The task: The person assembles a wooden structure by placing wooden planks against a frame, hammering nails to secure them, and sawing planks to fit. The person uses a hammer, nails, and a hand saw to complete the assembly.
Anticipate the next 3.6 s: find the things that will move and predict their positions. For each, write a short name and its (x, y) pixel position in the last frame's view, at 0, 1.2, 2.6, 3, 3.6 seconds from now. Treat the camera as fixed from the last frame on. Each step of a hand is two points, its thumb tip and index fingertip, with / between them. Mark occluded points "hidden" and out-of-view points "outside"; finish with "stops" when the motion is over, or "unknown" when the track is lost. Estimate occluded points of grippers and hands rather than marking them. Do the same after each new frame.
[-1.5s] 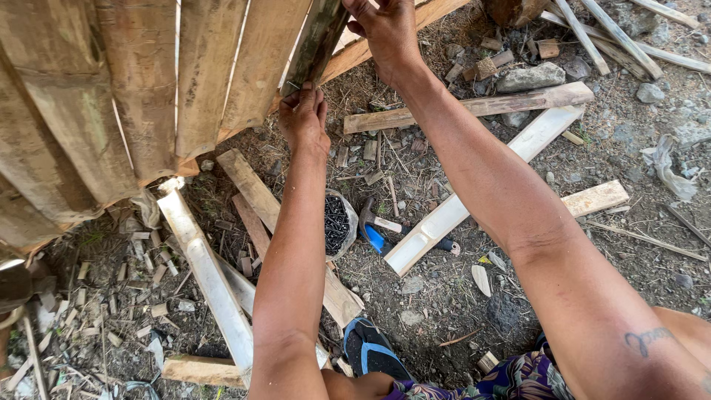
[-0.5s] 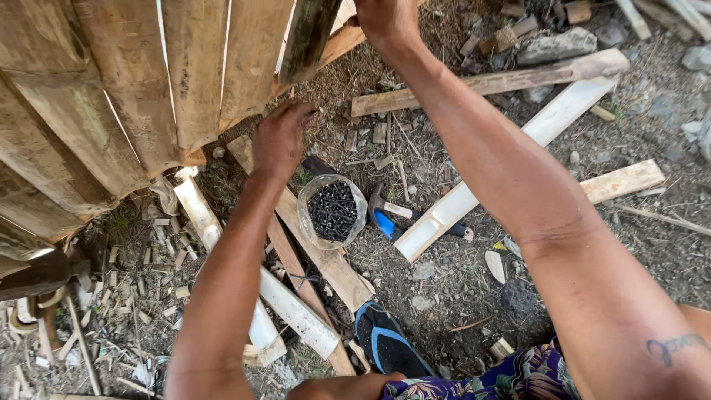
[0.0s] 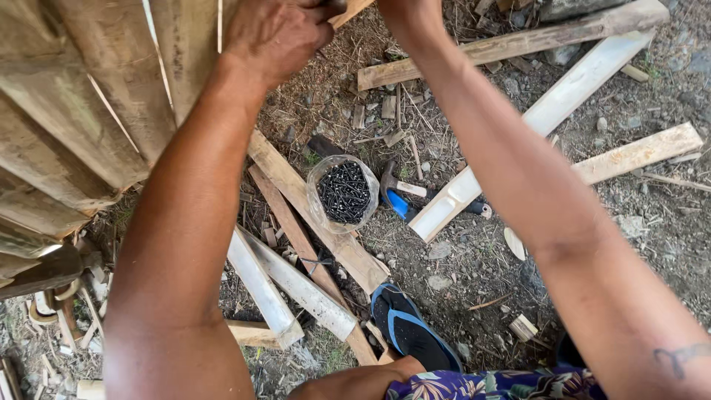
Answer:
claw hammer with orange and black handle: (418, 192) (394, 138) (394, 159) (341, 120) (347, 130)
left hand: (308, 35)/(325, 42) (300, 36)/(307, 38) (286, 26)/(349, 9) (285, 27)/(356, 3) (306, 19)/outside
right hand: outside/(378, 6) (393, 157)/(370, 161) (350, 149)/(337, 164) (343, 135)/(336, 162) (344, 139)/(341, 164)

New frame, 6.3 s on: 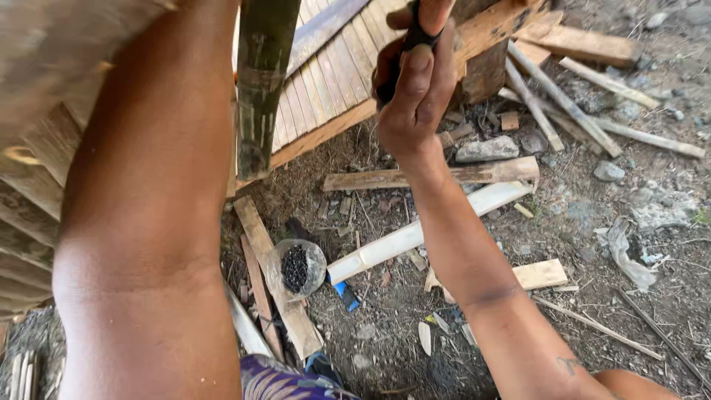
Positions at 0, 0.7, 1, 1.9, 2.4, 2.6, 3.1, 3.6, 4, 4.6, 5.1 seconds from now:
dark green bamboo slat: hidden hidden (270, 108) (269, 110) (266, 130) (264, 123) (277, 132) (277, 83) (269, 73) (269, 50) (279, 43)
claw hammer with orange and black handle: (428, 22) (427, 23) (426, 23) (434, 55) (508, 67) (520, 90) (540, 125) outside (579, 119) (463, 9) (443, 60)
right hand: (428, 67)/(401, 34) outside/(380, 0) (427, 41)/(404, 56) (418, 91)/(393, 91) (430, 118)/(416, 95) (389, 0)/(365, 5) (386, 11)/(377, 35) (408, 39)/(408, 46) (379, 1)/(364, 10) (420, 16)/(387, 22) (377, 1)/(368, 17)

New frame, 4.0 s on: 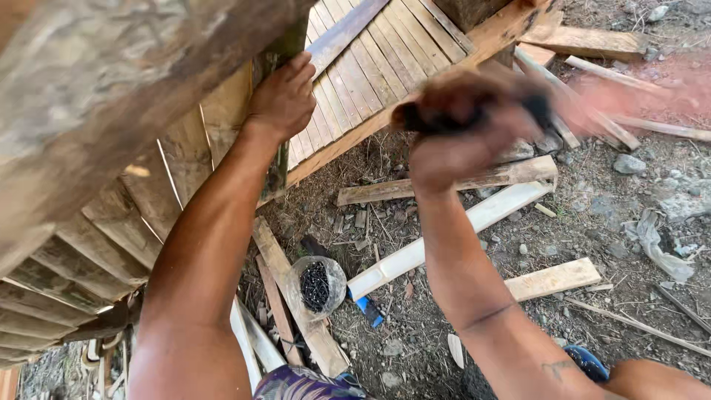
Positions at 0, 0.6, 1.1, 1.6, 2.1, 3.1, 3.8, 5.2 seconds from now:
dark green bamboo slat: (278, 94) (276, 73) (286, 66) (223, 132) stops
tan bamboo slat with white inner face: (450, 236) (450, 236) (450, 236) (450, 236) (410, 216) (144, 180) (159, 145) (131, 189)
claw hammer with orange and black handle: (578, 111) (455, 21) (440, 68) (432, 95) (455, 244) (487, 254) stops
left hand: (305, 94)/(283, 98) (310, 102)/(294, 101) (316, 99)/(298, 101) (330, 133)/(328, 125) (377, 250)/(378, 243) (283, 160)/(256, 166) (276, 149)/(286, 152) (280, 151)/(286, 147)
right hand: (375, 19)/(361, 28) (416, 30)/(385, 38) (374, 19)/(366, 35) (421, 98)/(424, 105) (436, 264)/(442, 254) (308, 107)/(322, 75) (294, 91)/(302, 77) (300, 68)/(291, 61)

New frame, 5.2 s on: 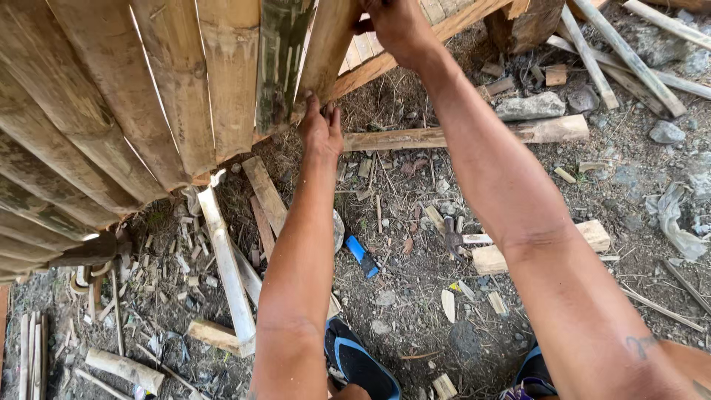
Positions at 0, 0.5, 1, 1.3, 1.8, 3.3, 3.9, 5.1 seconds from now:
tan bamboo slat with white inner face: (328, 47) (323, 42) (323, 43) (323, 44) (327, 28) (327, 3) (337, 8) outside
claw hammer with orange and black handle: (480, 239) (480, 239) (480, 239) (480, 239) (480, 239) (480, 239) (480, 239) (523, 62)
left hand: (312, 99)/(316, 95) (315, 103)/(309, 100) (324, 117)/(310, 108) (298, 103)/(302, 108) (296, 101)/(306, 108) (324, 234)/(321, 231) (302, 138)/(303, 131) outside
right hand: outside (341, 20)/outside unknown

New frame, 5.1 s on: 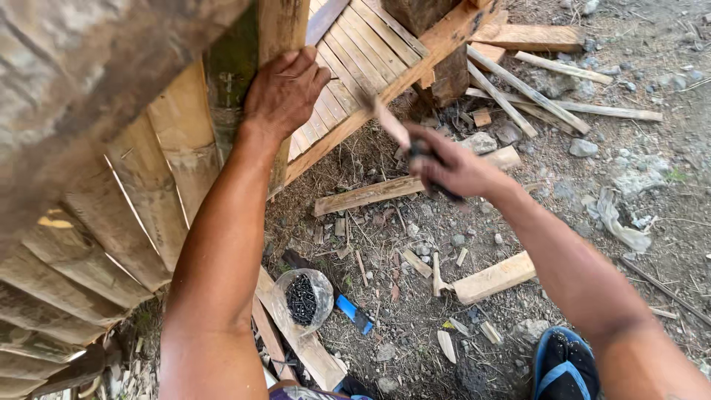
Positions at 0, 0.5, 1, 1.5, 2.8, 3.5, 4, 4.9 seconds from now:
tan bamboo slat with white inner face: (283, 56) (279, 56) hidden hidden (287, 150) (296, 101) (297, 129) (300, 112)
claw hammer with orange and black handle: (400, 133) (371, 0) (382, 39) outside (330, 122) (401, 11) outside outside
left hand: (311, 77)/(311, 78) (312, 67)/(313, 64) outside outside (317, 95)/(340, 89) (312, 140)/(308, 129) (309, 137)/(316, 125) (315, 146)/(324, 128)
right hand: (423, 168)/(409, 142) (388, 36)/(363, 22) (390, 57)/(363, 48) (436, 26)/(396, 12) (319, 79)/(319, 87) (391, 44)/(375, 44) outside outside

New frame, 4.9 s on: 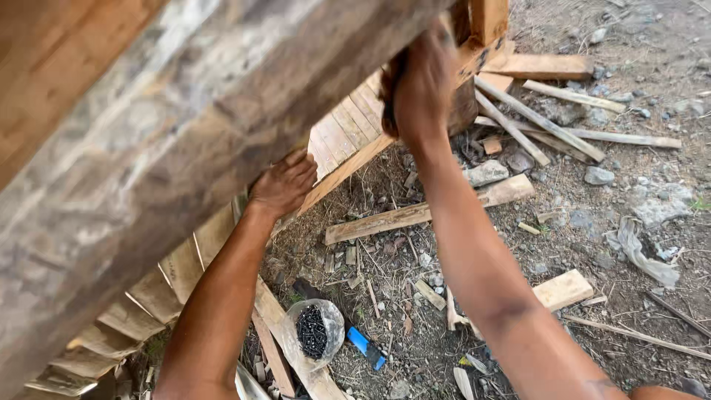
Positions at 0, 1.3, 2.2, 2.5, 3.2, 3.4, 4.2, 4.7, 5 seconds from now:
tan bamboo slat with white inner face: (293, 150) (287, 125) (213, 222) stops
claw hammer with orange and black handle: (397, 72) (403, 88) (357, 232) (351, 240) (344, 248) (349, 243) (332, 218) (311, 244) (307, 242)
small dark nail: hidden hidden hidden hidden hidden (270, 286) (243, 213) stops
left hand: (308, 184)/(317, 166) (307, 184)/(306, 171) (299, 330)/(288, 331) (300, 324)/(295, 325) (284, 323)/(283, 322) (265, 297)/(271, 291) (246, 218)/(240, 219) stops
right hand: (443, 51)/(410, 68) (401, 111)/(391, 131) (366, 248)/(378, 258) (361, 257)/(374, 268) (356, 267)/(368, 273) (358, 260)/(370, 268) (351, 206)/(350, 192) (318, 225)/(321, 201) (315, 226)/(322, 210)

